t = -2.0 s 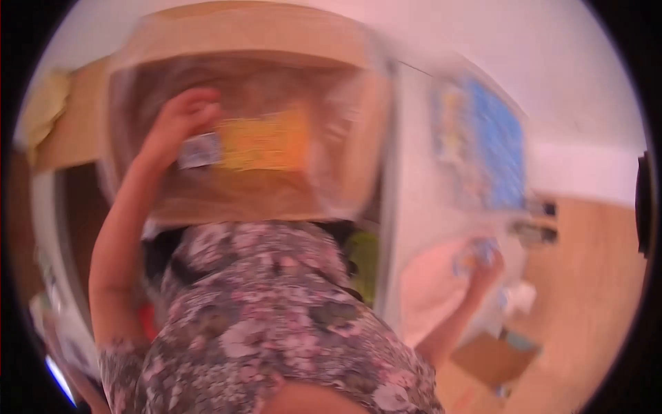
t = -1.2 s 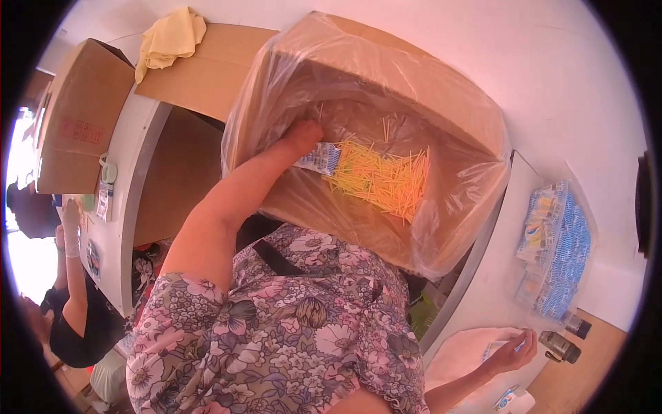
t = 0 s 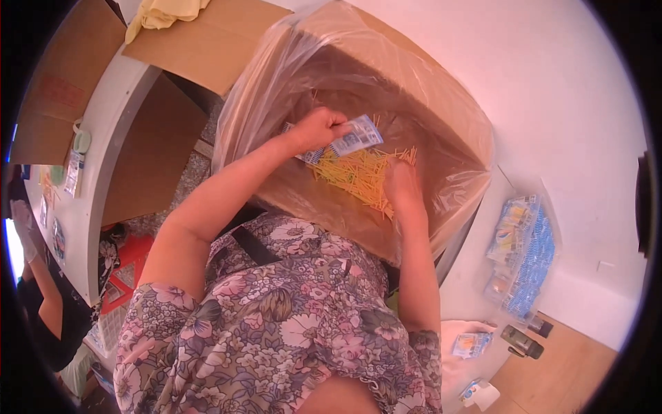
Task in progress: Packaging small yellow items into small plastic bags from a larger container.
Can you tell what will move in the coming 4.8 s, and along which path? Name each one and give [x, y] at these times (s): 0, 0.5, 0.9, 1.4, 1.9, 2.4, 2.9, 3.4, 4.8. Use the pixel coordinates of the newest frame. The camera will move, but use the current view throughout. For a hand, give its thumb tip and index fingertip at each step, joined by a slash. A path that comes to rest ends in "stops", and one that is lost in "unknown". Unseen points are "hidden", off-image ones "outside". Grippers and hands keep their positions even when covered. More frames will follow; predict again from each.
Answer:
blue and white plastic packet: [355, 136] [364, 129] [363, 132] [363, 135] [358, 134] [355, 130] [355, 133] [357, 132] [366, 157]
bunch of yellow and orange picks: hidden hidden [405, 165] [416, 161] [416, 153] [406, 155] [406, 182] [414, 141] [370, 203]
left hand: [347, 133]/[343, 135] [353, 123]/[345, 129] [352, 127]/[349, 130] [356, 129]/[350, 133] [349, 126]/[342, 131] [346, 124]/[341, 129] [347, 127]/[344, 130] [349, 127]/[344, 134] [354, 154]/[355, 153]
right hand: [392, 169]/[392, 163] [409, 164]/[412, 170] [403, 167]/[407, 168] [407, 167]/[409, 167] [403, 151]/[406, 157] [392, 156]/[397, 150] [405, 168]/[395, 167] [400, 130]/[403, 142] [366, 197]/[372, 200]

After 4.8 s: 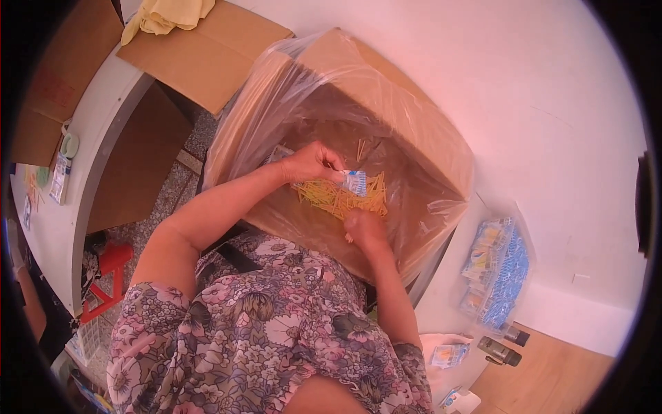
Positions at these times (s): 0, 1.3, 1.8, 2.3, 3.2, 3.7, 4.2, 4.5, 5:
blue and white plastic packet: [352, 182] [422, 273] [451, 367] [446, 358] stops
blue and white plastic packet: hidden hidden hidden [301, 152] [300, 172] [300, 172] [304, 169] [317, 170] [332, 186]
bunch of yellow and orange picks: [353, 225] [417, 273] [446, 367] hidden hidden hidden hidden hidden hidden
bunch of yellow and orange picks: hidden hidden hidden hidden [380, 195] [388, 191] [389, 170] [384, 186] [380, 192]
left hand: [341, 179]/[341, 178] [304, 156]/[305, 151] [265, 142]/[269, 135] [299, 146]/[299, 142] [294, 161]/[299, 158] [295, 160]/[300, 158] [300, 159]/[302, 155] [317, 167]/[318, 166] [334, 181]/[338, 183]
right hand: [349, 219]/[354, 222] [438, 274]/[447, 267] [458, 370]/[460, 368] [457, 311]/[461, 305] [372, 199]/[375, 204] [387, 202]/[388, 204] [398, 150]/[396, 152] [378, 168]/[375, 178] [390, 169]/[383, 179]

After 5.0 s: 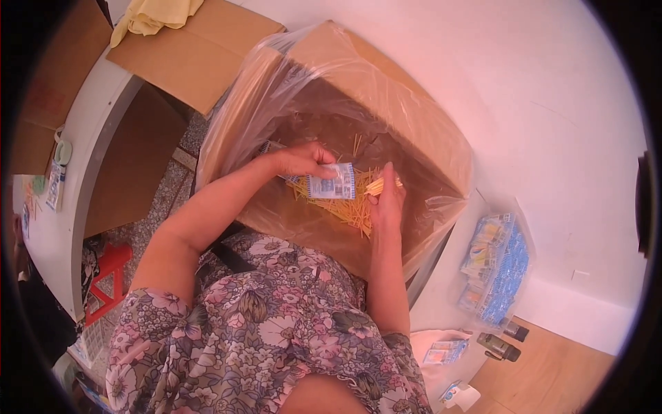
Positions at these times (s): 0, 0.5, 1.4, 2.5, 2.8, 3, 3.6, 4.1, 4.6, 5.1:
blue and white plastic packet: [331, 181] [332, 165] [342, 176] [348, 175] [365, 201] [433, 302] [447, 349] stops
blue and white plastic packet: hidden hidden hidden hidden hidden hidden [290, 162] [317, 135] [326, 133] [331, 135]
bunch of yellow and orange picks: [380, 186] [384, 189] [371, 173] [349, 179] [363, 201] [431, 302] hidden hidden hidden hidden
left hand: [333, 176]/[337, 178] [335, 160]/[334, 163] [334, 177]/[337, 173] [340, 173]/[343, 176] [330, 161]/[330, 165] [279, 140]/[289, 124] [285, 146]/[286, 146] [317, 131]/[311, 130] [322, 126]/[318, 129] [328, 125]/[321, 127]
right hand: [389, 164]/[383, 173] [383, 168]/[381, 178] [368, 154]/[367, 169] [347, 183]/[372, 153] [381, 211]/[385, 198] [446, 306]/[456, 294] [475, 342]/[485, 339] [343, 178]/[344, 173] [359, 150]/[363, 148] [380, 186]/[388, 188]

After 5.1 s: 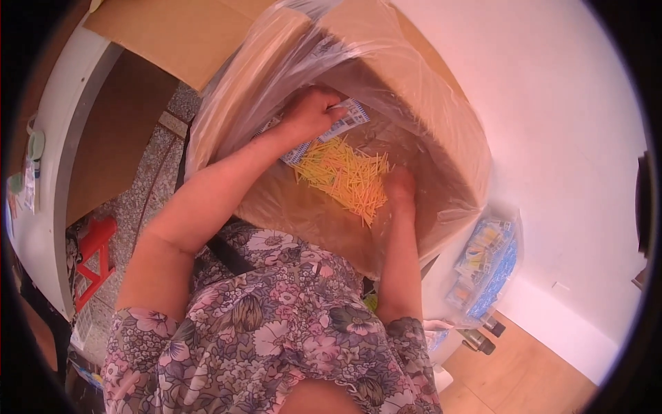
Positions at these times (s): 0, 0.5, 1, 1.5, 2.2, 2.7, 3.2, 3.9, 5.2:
blue and white plastic packet: [344, 119] [343, 124] [341, 124] [347, 125] [337, 123] [332, 122] [331, 121] [347, 189] [364, 217]
bunch of yellow and orange picks: hidden hidden hidden hidden [382, 160] [401, 148] [399, 147] [383, 164] [390, 199]
left hand: [343, 109]/[334, 108] [343, 117]/[334, 116] [343, 116]/[331, 118] [350, 118]/[339, 117] [337, 115]/[326, 118] [331, 113]/[323, 113] [329, 113]/[321, 116] [357, 184]/[357, 186] [365, 216]/[367, 212]
right hand: [385, 172]/[392, 174] [366, 163]/[377, 165] [378, 164]/[383, 162] [386, 170]/[392, 165] [376, 165]/[373, 165] [391, 141]/[388, 144] [390, 134]/[385, 138] [388, 145]/[365, 150] [397, 187]/[378, 177]

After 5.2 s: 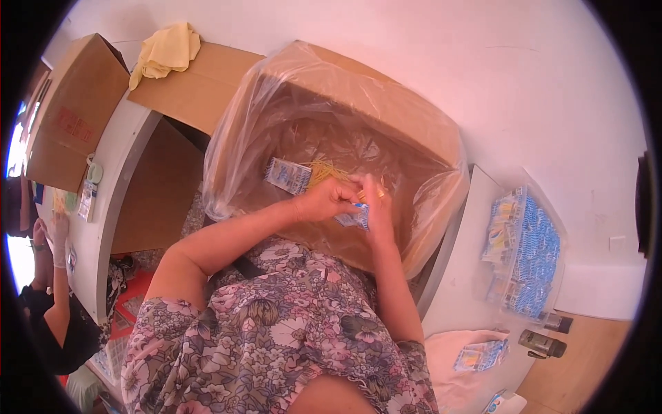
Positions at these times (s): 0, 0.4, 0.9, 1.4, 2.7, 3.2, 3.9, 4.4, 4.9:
blue and white plastic packet: [354, 214] [347, 201] [337, 183] [340, 190] [352, 191] [351, 189] [484, 349] [469, 350] [469, 350]
bunch of yellow and orange picks: [372, 193] [386, 186] [382, 199] [378, 205] [366, 168] [354, 193] [476, 353] hidden hidden
left hand: [355, 214]/[357, 210] [349, 197]/[351, 196] [340, 185]/[340, 185] [343, 183]/[344, 187] [344, 197]/[348, 191] [346, 189]/[350, 187] [313, 178]/[317, 174] [289, 175]/[292, 164] [293, 165]/[294, 166]
right hand: [373, 178]/[357, 177] [373, 179]/[377, 188] [371, 188]/[372, 197] [366, 197]/[373, 206] [353, 159]/[371, 168] [365, 167]/[372, 164] [487, 355]/[491, 351] [501, 338]/[504, 338] [505, 326]/[511, 323]

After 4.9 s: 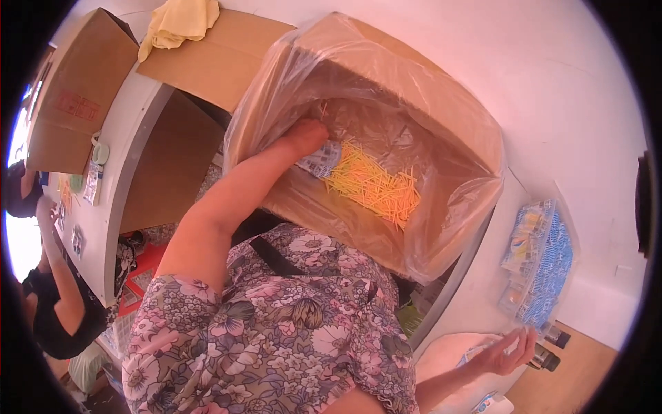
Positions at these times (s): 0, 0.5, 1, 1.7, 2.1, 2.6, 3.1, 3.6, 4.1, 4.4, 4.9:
blue and white plastic packet: [323, 156] [324, 160] [364, 138] [364, 132] [363, 130] [361, 131] [359, 131] [358, 145] [361, 183] [359, 179] [361, 188]
bunch of yellow and orange picks: hidden hidden hidden hidden [406, 173] [408, 162] [421, 137] [416, 154] [385, 157] [395, 156] [388, 160]
left hand: [318, 140]/[319, 141] [324, 144]/[323, 142] [361, 135]/[360, 134] [358, 131]/[357, 131] [358, 127]/[357, 127] [355, 128]/[354, 129] [352, 128]/[355, 127] [358, 142]/[359, 144] [364, 178]/[370, 171] [361, 177]/[367, 179] [361, 183]/[359, 181]
right hand: [518, 329]/[524, 327] [417, 194]/[422, 184] [384, 194]/[392, 177] [373, 182]/[383, 172] [390, 179]/[395, 170] [405, 151]/[403, 154] [409, 129]/[411, 132] [423, 128]/[417, 136] [390, 138]/[373, 151] [392, 136]/[377, 132] [378, 149]/[383, 155]

